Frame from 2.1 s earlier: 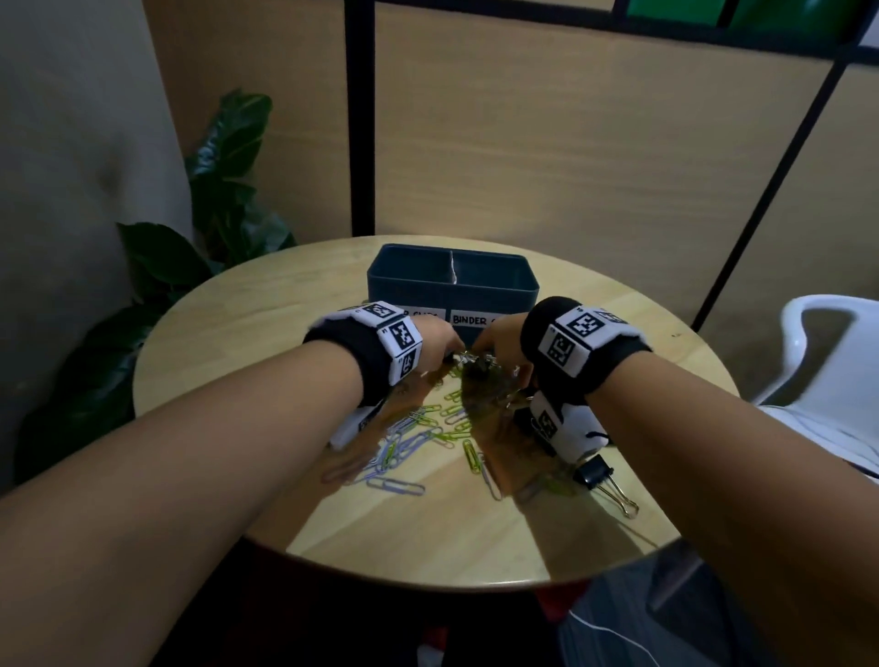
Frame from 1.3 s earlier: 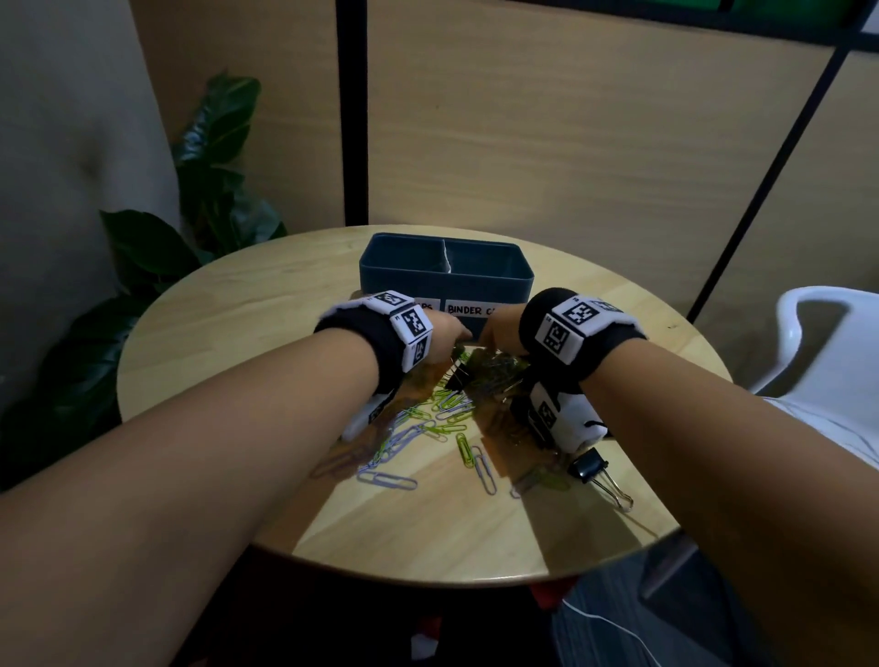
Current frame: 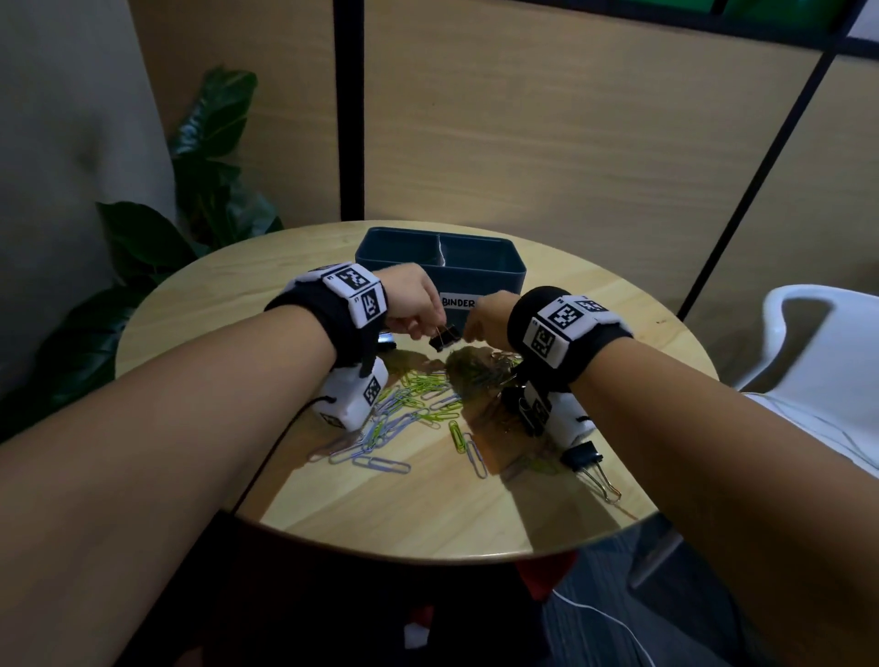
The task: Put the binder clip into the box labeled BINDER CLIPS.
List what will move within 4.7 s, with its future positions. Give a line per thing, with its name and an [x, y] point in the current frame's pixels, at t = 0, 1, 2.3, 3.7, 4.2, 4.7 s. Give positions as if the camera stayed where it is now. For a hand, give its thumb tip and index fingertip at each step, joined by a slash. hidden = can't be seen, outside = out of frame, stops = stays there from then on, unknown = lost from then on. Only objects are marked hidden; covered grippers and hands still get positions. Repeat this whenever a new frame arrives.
bunch of blue and green paper clips: [419, 399] [410, 405] [414, 293] hidden hidden hidden
left hand: [436, 321]/[441, 327] [407, 379]/[426, 364] [405, 300]/[407, 291] [357, 343]/[377, 335] [333, 325]/[333, 327] [326, 351]/[359, 353]
right hand: [484, 339]/[473, 329] [447, 371]/[443, 377] [424, 308]/[428, 304] [417, 342]/[403, 345] unknown

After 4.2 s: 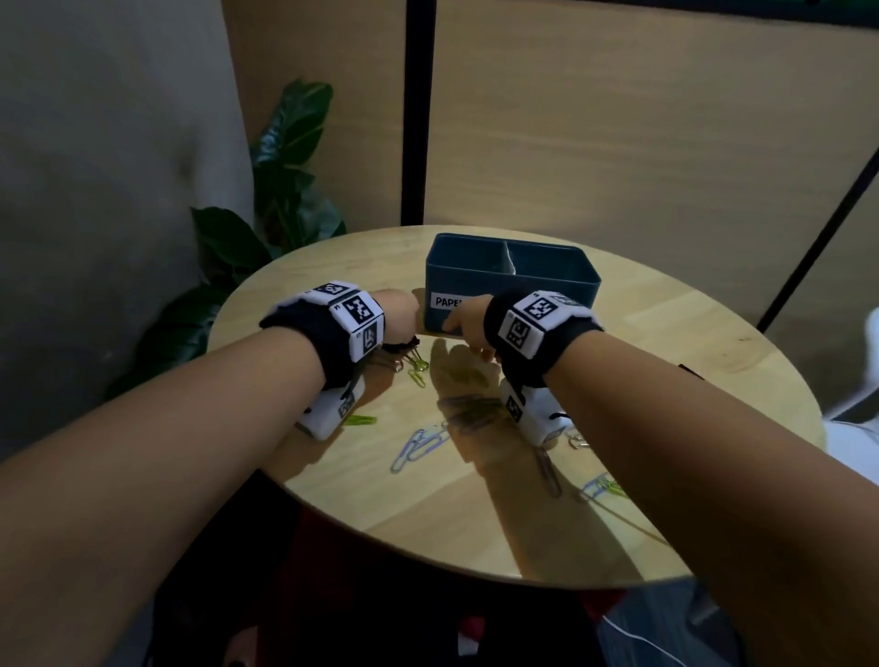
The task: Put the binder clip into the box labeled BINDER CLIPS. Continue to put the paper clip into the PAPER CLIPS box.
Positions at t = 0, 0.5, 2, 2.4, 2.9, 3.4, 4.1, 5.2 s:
bunch of blue and green paper clips: [457, 419] [457, 419] [457, 419] [457, 419] [459, 406] [454, 412] [458, 403] [481, 225]
large black binder clip: hidden hidden hidden [371, 370] hidden hidden hidden [343, 367]
left hand: [402, 329]/[400, 331] [397, 355]/[427, 358] [385, 366]/[420, 357] [351, 373]/[364, 366] [375, 413]/[387, 411] [414, 412]/[427, 411] [452, 422]/[444, 392] [475, 233]/[469, 225]

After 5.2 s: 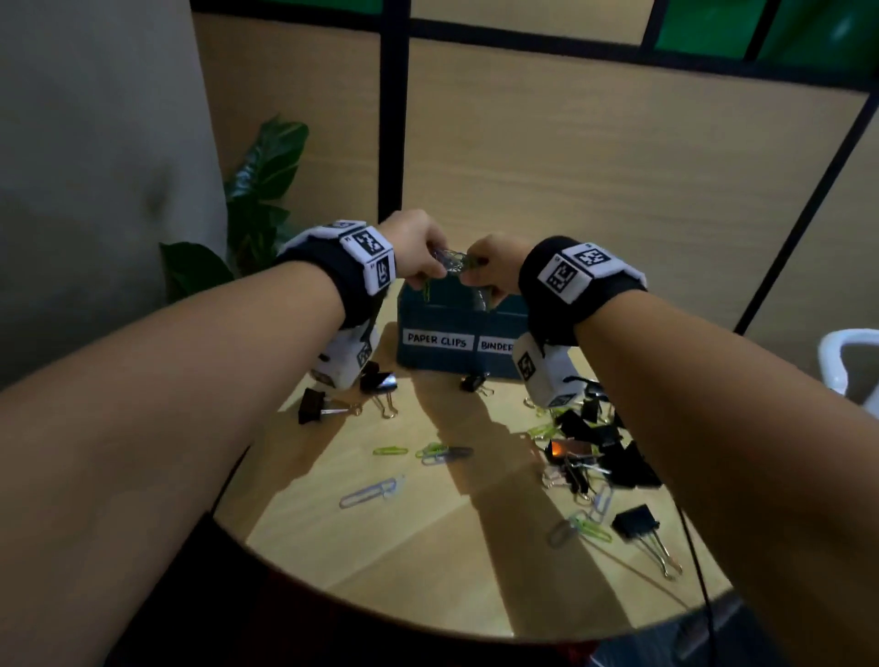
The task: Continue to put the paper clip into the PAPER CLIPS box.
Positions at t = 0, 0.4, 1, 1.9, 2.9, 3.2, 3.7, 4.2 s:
bunch of mostly green paper clips: [545, 429] [545, 429] [545, 429] [541, 417] [522, 432] [512, 436] [500, 440] [492, 441]
medium black binder clip: [570, 450] [570, 450] [570, 450] [570, 450] [569, 461] [585, 417] [559, 409] [559, 409]
left hand: [445, 271]/[440, 263] [440, 275]/[439, 260] [531, 396]/[557, 384] [519, 393]/[549, 396] [508, 398]/[531, 412] [493, 423]/[526, 440] [520, 428]/[546, 448] [512, 429]/[538, 436]
right hand: [462, 278]/[474, 286] [450, 294]/[459, 284] [569, 420]/[573, 407] [575, 396]/[581, 390] [543, 449]/[559, 440] [560, 414]/[560, 395] [570, 448]/[581, 438] [577, 452]/[585, 440]

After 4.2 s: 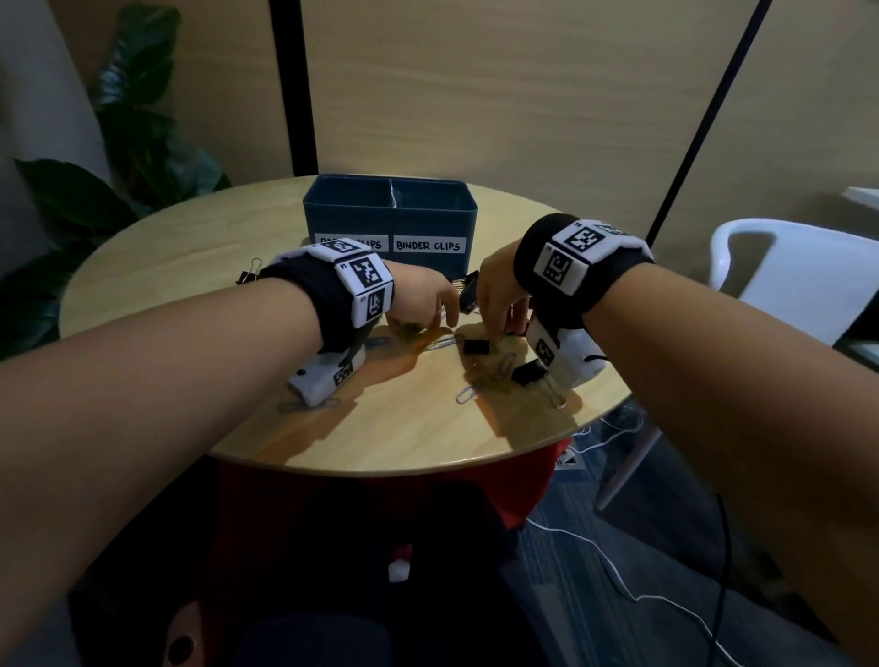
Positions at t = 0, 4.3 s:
bunch of mostly green paper clips: [409, 331] [381, 344]
left hand: [426, 317]/[453, 323] [353, 339]/[393, 315]
right hand: [486, 331]/[496, 323] [425, 323]/[423, 325]

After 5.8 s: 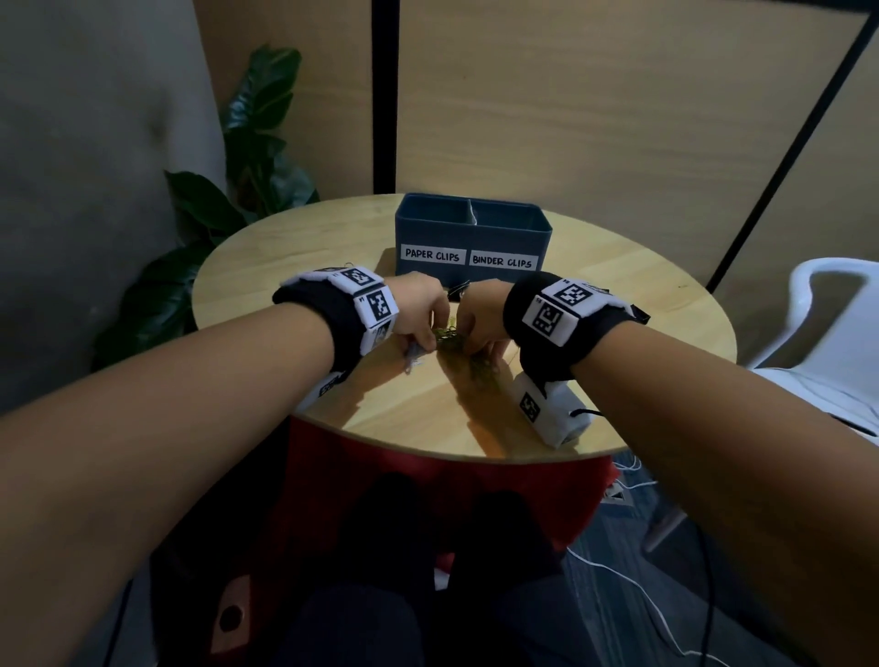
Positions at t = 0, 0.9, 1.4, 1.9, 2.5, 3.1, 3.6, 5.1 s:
bunch of mostly green paper clips: [446, 334] [439, 201] hidden hidden hidden hidden hidden hidden
few pale blue paper clips: hidden [412, 352] [412, 352] [421, 354] [432, 356] [430, 232] hidden hidden
left hand: [438, 340]/[440, 324] [448, 200]/[425, 202] [408, 326]/[411, 312] [433, 371]/[417, 345] [434, 355]/[430, 344] [419, 237]/[426, 237] [443, 202]/[429, 202] [435, 356]/[429, 347]
right hand: [456, 340]/[461, 336] [459, 211]/[466, 210] [455, 301]/[450, 303] [469, 366]/[500, 358] [466, 357]/[478, 349] [462, 231]/[459, 227] [463, 185]/[454, 189] [489, 387]/[477, 356]

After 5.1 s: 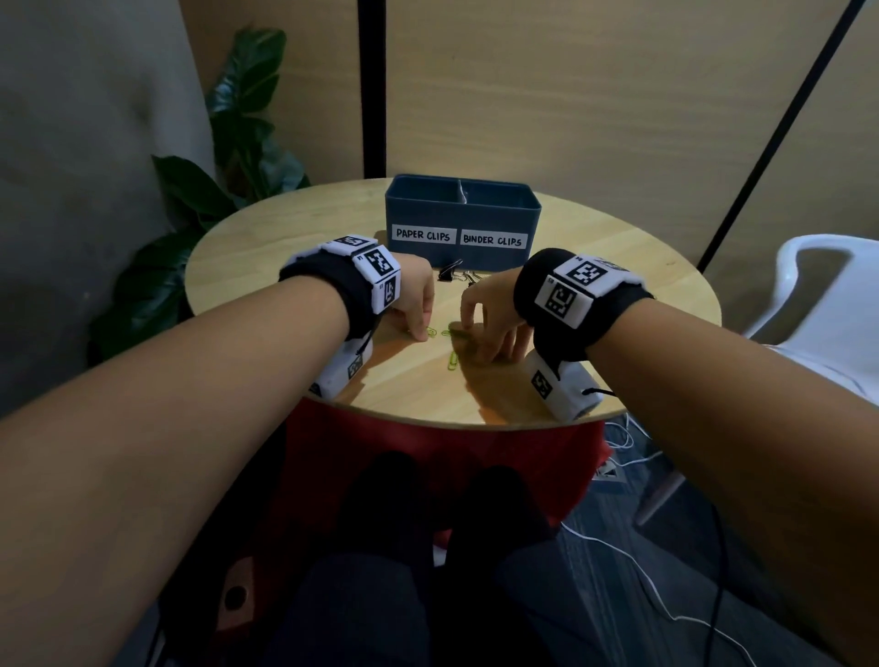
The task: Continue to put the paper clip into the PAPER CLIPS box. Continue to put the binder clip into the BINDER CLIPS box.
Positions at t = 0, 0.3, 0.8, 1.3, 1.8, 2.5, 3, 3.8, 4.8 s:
few green paper clips: [446, 338] [446, 338] [446, 338] [444, 351] [428, 338] [422, 333] [432, 330] [424, 208] hidden
small bunch of green paper clips: [474, 349] [478, 352] [478, 348] [473, 342] [456, 348] [474, 346] [499, 349] [455, 196] hidden
left hand: [428, 333]/[421, 324] [424, 335]/[421, 326] [435, 327]/[439, 323] [438, 353]/[440, 339] [422, 339]/[406, 340] [415, 332]/[399, 335] [424, 331]/[418, 331] [418, 213]/[414, 213] [346, 265]/[362, 224]
right hand: [481, 361]/[469, 333] [476, 354]/[471, 346] [476, 345]/[474, 344] [474, 333]/[463, 331] [454, 362]/[439, 346] [451, 339]/[451, 331] [480, 353]/[487, 344] [459, 197]/[468, 198] [390, 225]/[395, 230]

